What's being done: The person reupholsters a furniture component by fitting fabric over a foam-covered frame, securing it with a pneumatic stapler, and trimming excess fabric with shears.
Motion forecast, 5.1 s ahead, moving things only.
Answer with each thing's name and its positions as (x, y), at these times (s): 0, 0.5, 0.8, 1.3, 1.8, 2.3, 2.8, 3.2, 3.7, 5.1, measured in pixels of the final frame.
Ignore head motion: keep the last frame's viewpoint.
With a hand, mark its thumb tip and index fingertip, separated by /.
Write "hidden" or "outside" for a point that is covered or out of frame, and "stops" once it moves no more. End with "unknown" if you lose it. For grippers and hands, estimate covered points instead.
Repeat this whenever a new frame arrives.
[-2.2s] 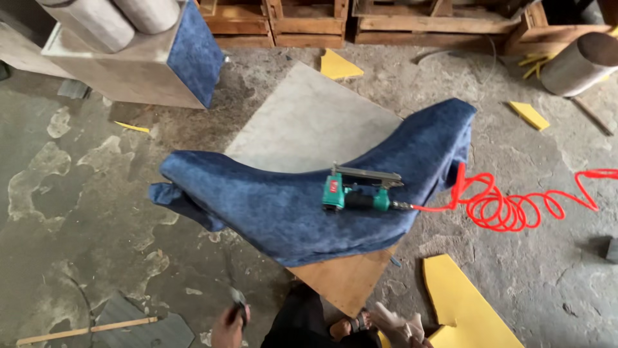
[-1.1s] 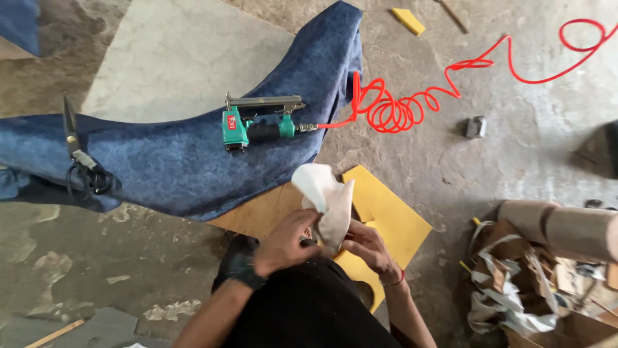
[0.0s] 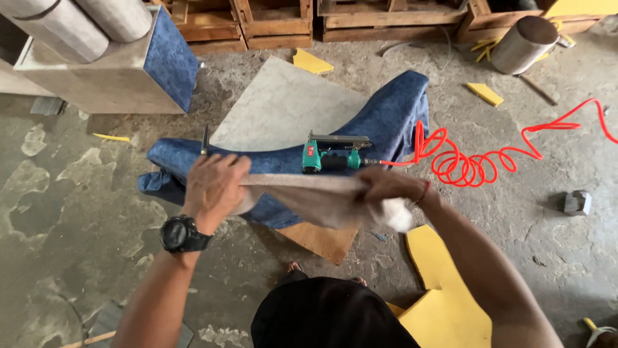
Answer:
green pneumatic stapler: (333, 156) (333, 156) (333, 156) (333, 156) (344, 132) (335, 151) (345, 122) (371, 100) (385, 100) (385, 100)
beige fabric piece with white backing: (319, 198) (299, 180) (300, 190) (298, 193) (302, 188) (302, 188) (302, 188) (302, 188) (294, 192) (293, 186)
left hand: (237, 175)/(241, 173) (242, 227)/(250, 204) (260, 233)/(261, 216) (213, 222)/(208, 207) (236, 154)/(229, 133) (255, 110)/(247, 85) (249, 116)/(227, 92) (268, 223)/(249, 212) (249, 200)/(244, 198) (235, 204)/(230, 203)
right hand: (360, 200)/(350, 187) (361, 217)/(351, 191) (352, 223)/(350, 207) (371, 236)/(358, 229) (352, 162)/(344, 150) (343, 179)/(335, 166) (354, 141)/(355, 125) (376, 119)/(382, 103) (344, 187)/(351, 176) (280, 169)/(272, 163)

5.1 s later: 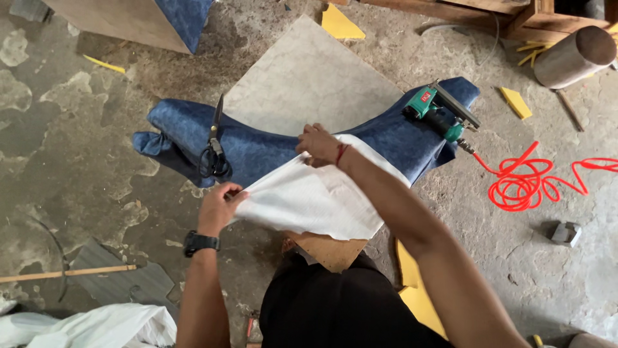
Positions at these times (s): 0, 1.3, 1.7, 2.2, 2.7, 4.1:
beige fabric piece with white backing: (323, 198) (335, 176) (328, 174) (318, 177) (306, 187) (305, 232)
left hand: (248, 193)/(242, 189) (259, 206)/(248, 209) (254, 217)/(243, 210) (292, 230)/(290, 214) (237, 200)/(228, 187) (239, 212)/(246, 225)
right hand: (306, 164)/(298, 154) (400, 194)/(402, 194) (396, 199)/(399, 193) (339, 130)/(337, 124) (350, 131)/(359, 123) (377, 216)/(383, 216)

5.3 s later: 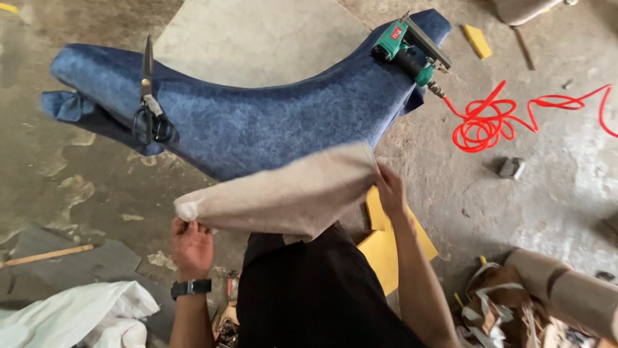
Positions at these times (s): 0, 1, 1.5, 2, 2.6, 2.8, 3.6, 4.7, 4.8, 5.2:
beige fabric piece with white backing: (285, 195) (297, 186) (300, 222) (298, 200) (304, 195) (304, 192) (319, 192) (284, 133) stops
left hand: (195, 226)/(189, 216) (288, 157)/(275, 156) (235, 215)/(233, 221) (218, 212)/(216, 210) (217, 201)/(220, 201) (220, 202)/(214, 195) (286, 226)/(286, 226) (231, 189)/(217, 193) (229, 185)/(220, 189) (215, 188)/(209, 189)
right hand: (375, 171)/(371, 164) (340, 187)/(343, 178) (349, 213)/(345, 208) (360, 155)/(364, 151) (371, 147)/(371, 145) (374, 151)/(371, 144) (345, 218)/(338, 214) (373, 131)/(385, 125) (371, 130)/(386, 124) (377, 142)/(376, 140)

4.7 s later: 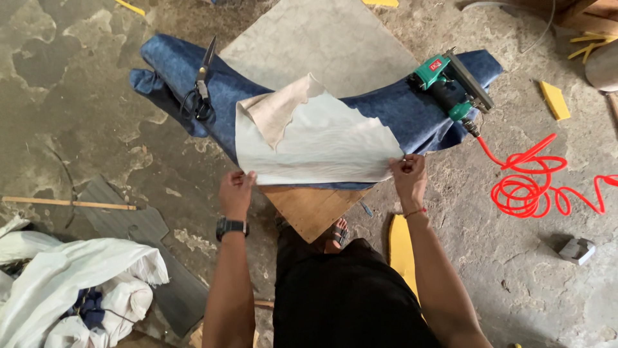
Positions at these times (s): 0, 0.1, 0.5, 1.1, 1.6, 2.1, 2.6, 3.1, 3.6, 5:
beige fabric piece with white backing: (311, 140) (311, 139) (308, 141) (306, 143) (307, 143) (307, 144) (301, 136) (294, 135) (290, 135) (290, 145)
left hand: (251, 174)/(239, 176) (251, 171)/(243, 173) (239, 170)/(234, 169) (240, 176)/(237, 174) (243, 176)/(239, 175) (239, 183)/(235, 173) (241, 172)/(247, 164) (235, 157)/(231, 155) (228, 157)/(222, 156) (241, 182)/(217, 169)
right hand: (392, 160)/(405, 159) (390, 158)/(406, 157) (394, 171)/(394, 171) (395, 175)/(395, 174) (397, 173)/(396, 173) (391, 175)/(397, 172) (370, 179)/(363, 173) (366, 166)/(369, 161) (356, 169)/(346, 162) (336, 177)/(337, 169)

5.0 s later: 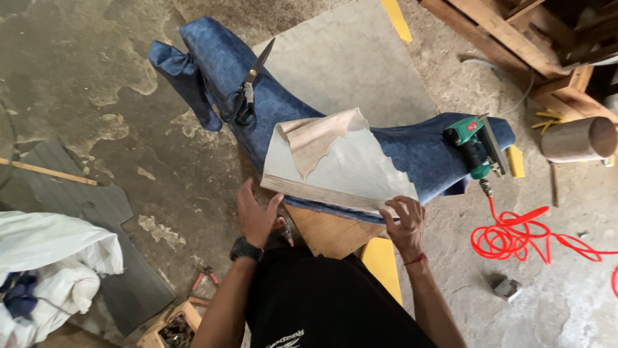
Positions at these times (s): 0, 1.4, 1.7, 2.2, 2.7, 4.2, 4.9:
beige fabric piece with white backing: (333, 164) (338, 227) (332, 228) (336, 225) (327, 217) (350, 161) (356, 156)
right hand: (382, 210)/(387, 204) (349, 287)/(346, 280) (346, 284)/(345, 278) (347, 282)/(344, 275) (344, 258)/(339, 254) (368, 212)/(374, 194) (370, 215)/(373, 197)

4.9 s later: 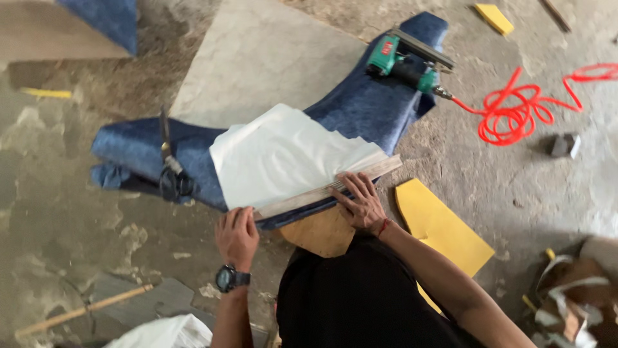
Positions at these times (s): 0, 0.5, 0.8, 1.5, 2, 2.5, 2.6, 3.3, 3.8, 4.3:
black-handled shears: (170, 161) (170, 161) (170, 161) (170, 161) (170, 161) (161, 168) (169, 172) (406, 288) (410, 262) (410, 258)
beige fabric piece with white backing: (293, 162) (290, 164) (291, 161) (289, 170) (296, 173) (281, 179) (278, 181) (269, 198) (274, 206) (271, 207)
left hand: (252, 213)/(252, 207) (245, 217)/(240, 217) (249, 225)/(244, 221) (227, 221)/(226, 217) (216, 209)/(203, 203) (181, 185)/(167, 185) (185, 190)/(184, 190) (430, 301)/(411, 293) (431, 279)/(417, 269) (430, 268)/(420, 265)
right hand: (340, 205)/(331, 189) (343, 195)/(338, 181) (353, 186)/(350, 176) (347, 205)/(344, 208) (372, 196)/(377, 184) (366, 202)/(366, 201) (369, 206)/(369, 205) (383, 225)/(381, 226) (385, 236)/(381, 236) (383, 232)/(384, 232)

